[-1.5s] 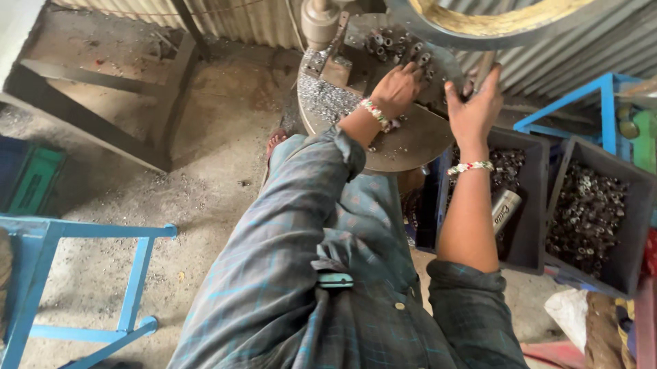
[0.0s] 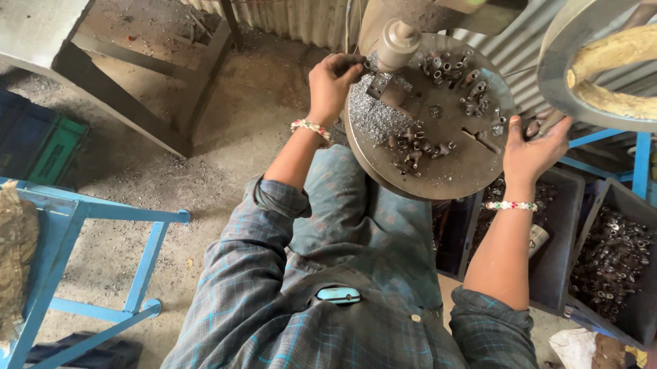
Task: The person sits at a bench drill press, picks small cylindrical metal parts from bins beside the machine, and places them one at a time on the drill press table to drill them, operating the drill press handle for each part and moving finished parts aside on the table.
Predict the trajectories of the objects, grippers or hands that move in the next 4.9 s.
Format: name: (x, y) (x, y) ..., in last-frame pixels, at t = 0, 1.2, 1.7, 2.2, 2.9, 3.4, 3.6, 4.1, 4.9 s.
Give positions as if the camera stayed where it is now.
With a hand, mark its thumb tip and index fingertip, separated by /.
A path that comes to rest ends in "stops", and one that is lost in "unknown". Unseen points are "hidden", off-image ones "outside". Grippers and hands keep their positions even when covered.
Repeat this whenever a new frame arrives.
drill press feed lever: (546, 123) (617, 147) (548, 120) (542, 122) (612, 157) (550, 124) (547, 120) stops
small cylindrical metal part: (361, 66) (366, 67) (354, 63) (364, 68) (361, 68) (322, 90) (414, 147) hidden hidden
small cylindrical metal part: hidden hidden hidden hidden hidden hidden hidden (493, 112) (444, 128)
left hand: (360, 66)/(361, 56) (363, 61)/(365, 61) (348, 51)/(343, 64) (365, 53)/(360, 64) (370, 57)/(366, 66) (339, 85)/(331, 94) (415, 153)/(408, 147) (504, 131)/(507, 126) (444, 108)/(444, 118)
right hand: (512, 124)/(549, 109) (529, 23)/(580, 11) (499, 128)/(557, 116) (500, 127)/(565, 115) (541, 18)/(580, 8) (506, 128)/(541, 117) (503, 120)/(545, 109) (506, 115)/(551, 100) (508, 118)/(558, 101)

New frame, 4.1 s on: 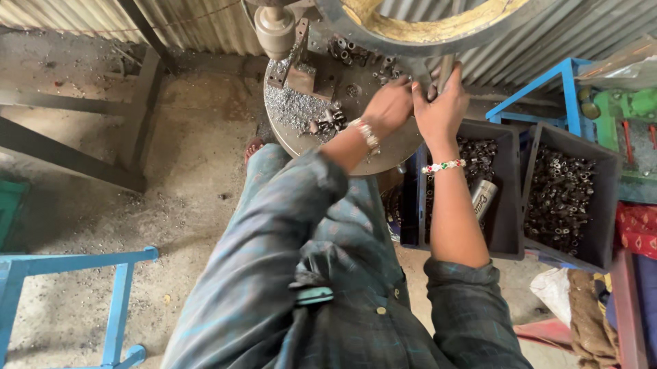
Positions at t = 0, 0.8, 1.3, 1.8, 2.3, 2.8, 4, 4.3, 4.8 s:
drill press feed lever: (446, 70) (450, 73) (452, 84) (450, 91) (569, 129) hidden (567, 128) (571, 130) (516, 118)
small cylindrical metal part: (407, 81) (361, 105) (260, 76) (273, 62) (276, 64) (260, 60) (275, 67) stops
left hand: (421, 97)/(423, 92) (355, 86)/(360, 96) (261, 76)/(258, 62) (268, 65)/(271, 55) (270, 62)/(272, 58) (251, 53)/(255, 53) (274, 57)/(272, 68) (275, 59)/(271, 66) (270, 57)/(271, 60)
right hand: (413, 81)/(447, 58) (418, 83)/(455, 58) (422, 83)/(446, 73) (424, 83)/(440, 85) (415, 36)/(437, 23) (408, 73)/(441, 62) (419, 24)/(445, 8) (411, 32)/(433, 18) outside

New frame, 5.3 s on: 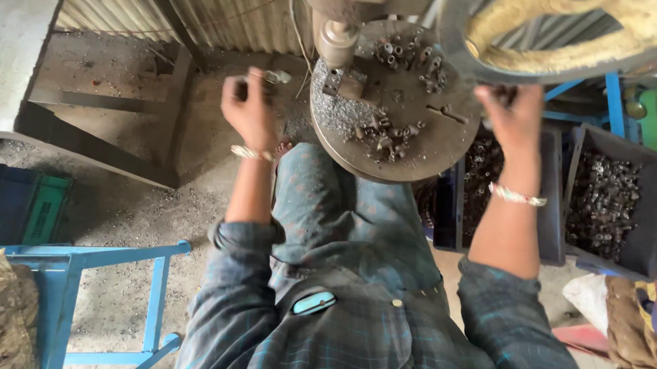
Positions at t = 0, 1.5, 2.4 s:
drill press feed lever: (518, 67) (515, 31) (511, 56)
small cylindrical metal part: hidden (379, 99) (315, 74)
left hand: (253, 69)/(255, 87) (369, 101)/(370, 90) (312, 65)/(318, 66)
right hand: (475, 94)/(494, 76) (462, 73)/(484, 70) (468, 75)/(513, 54)

